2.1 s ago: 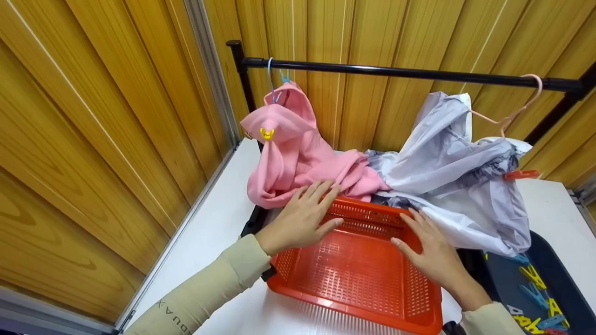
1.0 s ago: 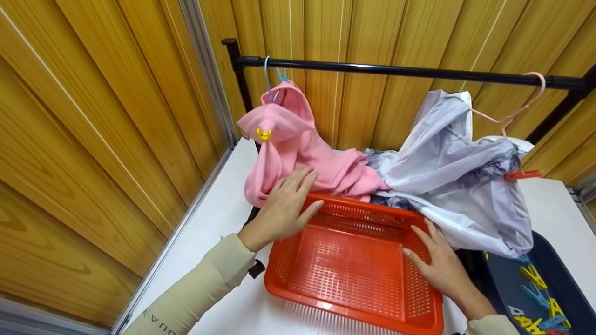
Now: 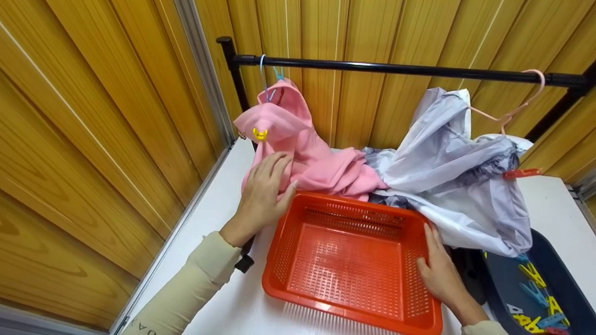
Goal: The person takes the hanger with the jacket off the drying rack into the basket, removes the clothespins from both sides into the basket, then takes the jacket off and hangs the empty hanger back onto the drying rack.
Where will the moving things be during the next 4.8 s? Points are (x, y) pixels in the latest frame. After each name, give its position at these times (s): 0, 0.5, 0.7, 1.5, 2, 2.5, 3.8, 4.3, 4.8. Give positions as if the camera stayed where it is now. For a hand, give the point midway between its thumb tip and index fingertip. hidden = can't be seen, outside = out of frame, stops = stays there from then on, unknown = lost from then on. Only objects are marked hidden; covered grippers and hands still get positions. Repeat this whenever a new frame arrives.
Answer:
left hand: (300, 172) (287, 169) (281, 165) (270, 155) (268, 152) (266, 152) (268, 166) (271, 166) (272, 163)

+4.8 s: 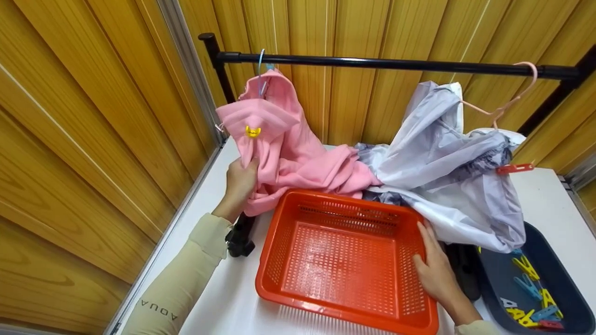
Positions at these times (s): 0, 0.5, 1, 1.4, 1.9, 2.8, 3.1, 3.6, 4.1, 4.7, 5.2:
pink jacket: (284, 147) (283, 145) (283, 143) (284, 144) (287, 145) (288, 146) (287, 145) (289, 146) (292, 148) (299, 150) (302, 151)
light blue hanger: (261, 82) (260, 78) (262, 75) (270, 75) (279, 77) (280, 79) (279, 78) (283, 83) (293, 90) (310, 107) (318, 118)
yellow clothespin: (252, 131) (252, 127) (253, 124) (257, 127) (262, 132) (265, 135) (264, 134) (265, 138) (271, 144) (279, 159) (284, 165)
teal clothespin: (270, 66) (271, 64) (273, 51) (283, 48) (292, 48) (292, 48) (294, 46) (298, 46) (307, 50) (322, 69) (333, 72)
left hand: (263, 163) (263, 158) (263, 156) (266, 157) (268, 159) (269, 161) (268, 159) (269, 162) (271, 167) (275, 176) (277, 180)

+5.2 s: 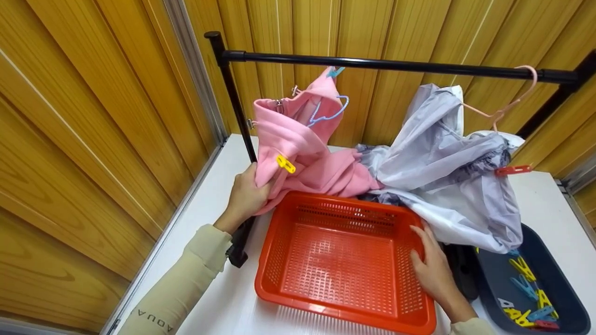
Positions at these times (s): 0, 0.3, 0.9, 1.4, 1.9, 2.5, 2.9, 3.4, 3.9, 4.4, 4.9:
pink jacket: (304, 150) (305, 151) (311, 151) (314, 152) (314, 152) (313, 153) (311, 154) (307, 158) (306, 161) stops
light blue hanger: (320, 117) (325, 124) (335, 133) (344, 139) (347, 136) (349, 134) (353, 139) (358, 150) (359, 156) (360, 157) (363, 161)
yellow clothespin: (286, 164) (289, 167) (298, 172) (308, 177) (315, 177) (323, 177) (328, 181) (331, 189) (332, 194) (333, 194) (336, 196)
teal clothespin: (336, 73) (341, 75) (346, 81) (350, 86) (348, 84) (342, 84) (343, 86) (347, 97) (350, 103) (352, 104) (356, 108)
left hand: (278, 179) (277, 181) (283, 183) (289, 185) (297, 191) (306, 191) (311, 195) (311, 202) (311, 205) stops
right hand: (416, 240) (415, 236) (411, 227) (400, 221) (389, 216) (378, 212) (373, 210) (357, 205) (351, 204) stops

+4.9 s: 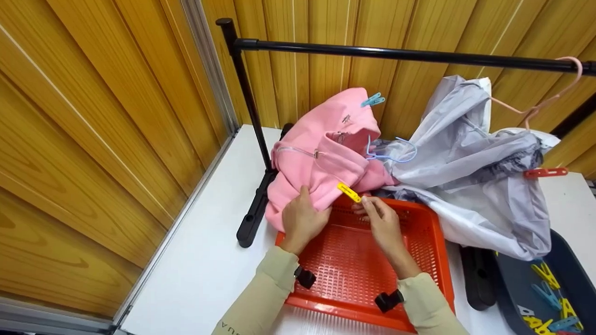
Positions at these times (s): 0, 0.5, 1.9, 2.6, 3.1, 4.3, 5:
light blue hanger: (379, 156) (378, 159) (378, 159) (376, 153) (372, 151) (359, 148) (361, 151)
yellow clothespin: (349, 193) (345, 192) (345, 193) (355, 195) (375, 191) (477, 185) (532, 192)
left hand: (325, 204) (323, 203) (322, 198) (321, 194) (319, 193) (303, 188) (303, 191)
right hand: (366, 204) (357, 206) (358, 207) (368, 209) (388, 205) (484, 208) (535, 216)

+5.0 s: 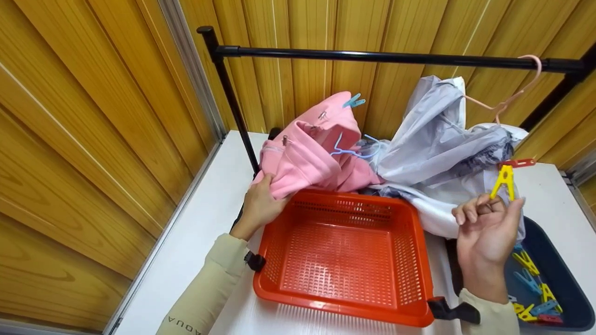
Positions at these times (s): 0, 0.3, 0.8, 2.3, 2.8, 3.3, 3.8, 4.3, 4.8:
pink jacket: (315, 153) (315, 153) (316, 152) (314, 151) (314, 150) (310, 154) (309, 157) (310, 160) (308, 163)
light blue hanger: (346, 152) (346, 153) (345, 154) (342, 154) (340, 153) (338, 162) (335, 171) (334, 183) (330, 189)
yellow clothespin: (504, 182) (525, 186) (556, 191) hidden hidden hidden (490, 279) stops
teal clothespin: (354, 101) (355, 102) (355, 103) (354, 104) (353, 102) (355, 108) (359, 115) (365, 126) (367, 134)
left hand: (290, 192) (291, 193) (290, 193) (287, 191) (282, 189) (278, 191) (273, 194) (269, 199) (264, 202)
right hand: (509, 205) (528, 208) (553, 213) (556, 212) (538, 204) (509, 198) (478, 191) (453, 187) (429, 183)

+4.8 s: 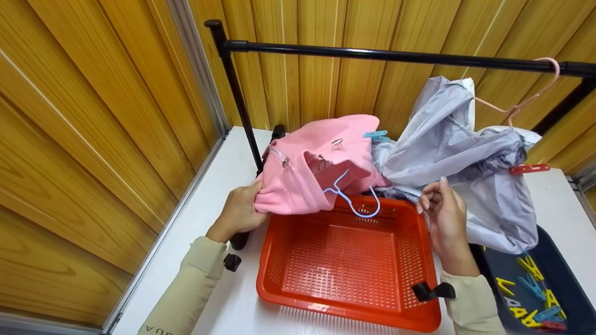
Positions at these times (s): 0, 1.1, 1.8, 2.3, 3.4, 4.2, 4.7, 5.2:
light blue hanger: (338, 192) (336, 203) stops
teal clothespin: (376, 136) (380, 150) (380, 152) (379, 154) (383, 155) (400, 154) (410, 154) (440, 154)
right hand: (441, 187) (405, 175) (396, 166) (392, 164) (397, 168) (414, 170) (419, 170) (447, 171)

